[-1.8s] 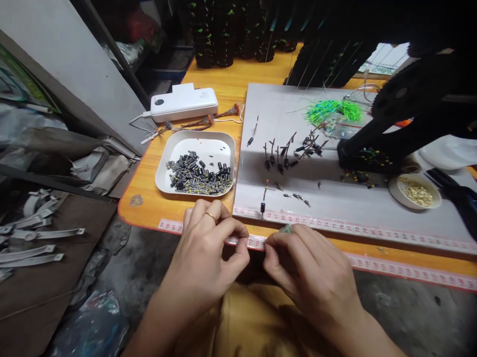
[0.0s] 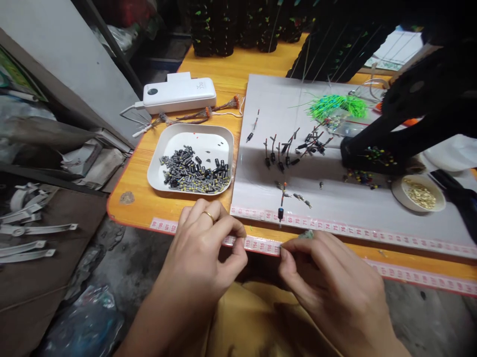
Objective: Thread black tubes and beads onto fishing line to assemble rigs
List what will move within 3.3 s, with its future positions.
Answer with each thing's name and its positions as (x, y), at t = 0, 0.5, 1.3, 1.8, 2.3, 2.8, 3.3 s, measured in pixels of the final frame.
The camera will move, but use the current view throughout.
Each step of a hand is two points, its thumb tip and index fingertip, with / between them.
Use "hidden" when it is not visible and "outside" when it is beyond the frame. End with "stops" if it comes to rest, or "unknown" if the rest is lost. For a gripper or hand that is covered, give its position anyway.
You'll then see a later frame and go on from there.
fishing line rig with black tube: (280, 213) (275, 208) (306, 247) (308, 240) (297, 240) (291, 242) (295, 245)
left hand: (234, 237)/(240, 243) (235, 245)/(246, 253) (374, 289)/(348, 289) (348, 323)/(333, 307) (334, 297)/(329, 285) (345, 277)/(319, 269) (333, 271)/(313, 257)
right hand: (285, 250)/(290, 260) (293, 255)/(295, 264) (348, 337)/(322, 331) (351, 343)/(316, 333) (352, 347)/(321, 320) (313, 347)/(299, 330) outside

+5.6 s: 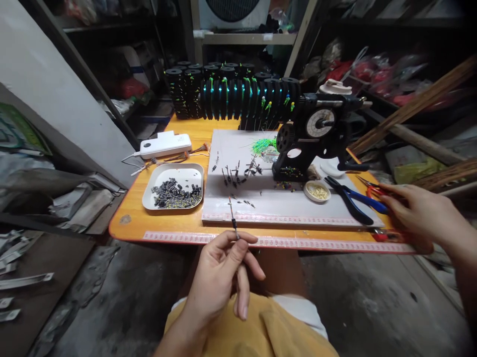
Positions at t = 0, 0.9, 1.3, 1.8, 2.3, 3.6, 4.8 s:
fishing line rig with black tube: (234, 223) (235, 196) (236, 198) hidden hidden hidden hidden
fishing line rig with black tube: (214, 168) (214, 168) (214, 168) (214, 166) (197, 250) (201, 208) (218, 231)
left hand: (244, 237)/(254, 244) (240, 251)/(249, 275) (211, 222)/(222, 209) (221, 138)/(219, 142) (204, 210)/(215, 205) (181, 188)/(194, 199) (158, 263)/(167, 279)

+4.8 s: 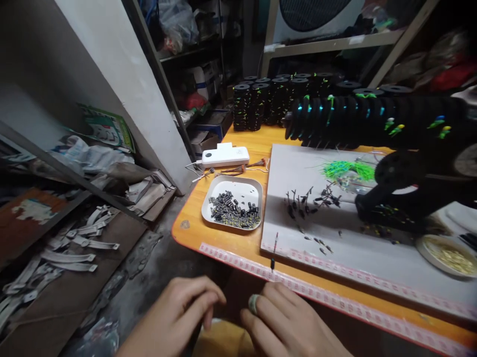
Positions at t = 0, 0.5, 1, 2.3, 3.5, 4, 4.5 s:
fishing line rig with black tube: (273, 263) (281, 259) (291, 256) (299, 261) hidden hidden (302, 260)
left hand: (214, 284)/(220, 305) (218, 189)/(220, 191) (217, 194)/(219, 196) (294, 309)/(277, 293) unknown

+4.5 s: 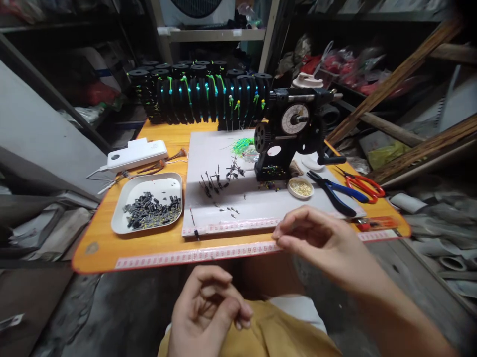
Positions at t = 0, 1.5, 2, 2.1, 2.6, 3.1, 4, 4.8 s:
fishing line rig with black tube: (197, 234) (192, 237) (214, 249) (200, 248) (200, 247) (214, 246) (219, 237) (209, 247)
small gold bead: hidden hidden (231, 308) (230, 307) (226, 300) hidden hidden hidden
left hand: (240, 292)/(227, 284) (228, 311)/(218, 303) (221, 308)/(232, 310) (217, 303)/(226, 302) (224, 298)/(209, 279) (226, 316)/(238, 296) (203, 264)/(192, 263) (231, 271)/(242, 267)
right hand: (277, 239)/(284, 235) (242, 304)/(235, 316) (250, 354)/outside (244, 329)/outside (228, 293)/(238, 287) (220, 293)/(240, 283) (248, 275)/(238, 280) (251, 265)/(250, 262)

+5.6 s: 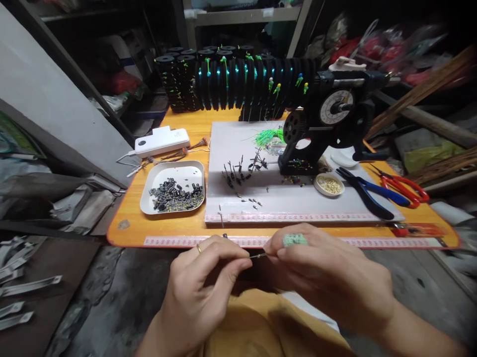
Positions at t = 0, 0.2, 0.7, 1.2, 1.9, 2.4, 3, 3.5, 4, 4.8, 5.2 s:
fishing line rig with black tube: (224, 235) (223, 234) (226, 227) (229, 225) (225, 227) (218, 226) (228, 228) (222, 231) stops
small gold bead: hidden hidden hidden hidden hidden hidden (231, 232) hidden hidden (234, 257) (235, 258)
left hand: (238, 256)/(247, 266) (237, 251)/(246, 259) (242, 244)/(252, 246) (246, 248)/(250, 252) (240, 250)/(243, 256) (236, 248)/(242, 252) (234, 240)/(232, 244) (228, 253)/(233, 254) (237, 252)/(246, 252) (235, 255)/(232, 261) (236, 255)/(233, 263)
right hand: (280, 260)/(274, 266) (282, 255)/(288, 264) (267, 254)/(258, 268) unknown

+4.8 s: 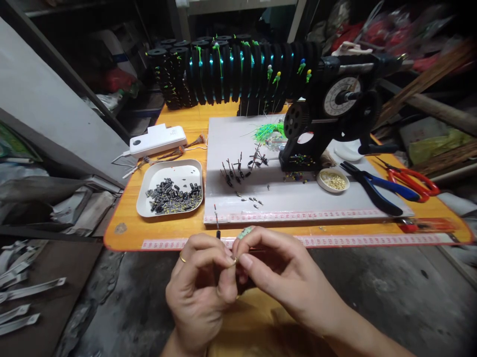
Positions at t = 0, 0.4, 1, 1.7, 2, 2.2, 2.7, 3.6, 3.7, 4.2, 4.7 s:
fishing line rig with black tube: (218, 234) (218, 234) (220, 233) (232, 232) (225, 227) (218, 223) (220, 216) (223, 216) (223, 216) (226, 216) (227, 218)
small gold bead: (234, 263) (235, 264) (241, 263) (238, 256) (236, 253) hidden hidden hidden hidden hidden hidden
left hand: (235, 260)/(231, 267) (236, 260)/(233, 269) (242, 264)/(238, 269) (235, 262)/(231, 266) (231, 255)/(229, 256) (230, 250)/(228, 237) (222, 245)/(232, 242) (211, 244)/(215, 248) stops
right hand: (237, 258)/(240, 268) (244, 255)/(236, 268) (239, 260)/(242, 268) (249, 264)/(234, 258) (248, 255)/(237, 252) (248, 252)/(242, 252) (248, 242)/(242, 245) (236, 241)/(234, 249) (236, 241)/(235, 249) (245, 242)/(241, 248) (249, 243)/(246, 247)

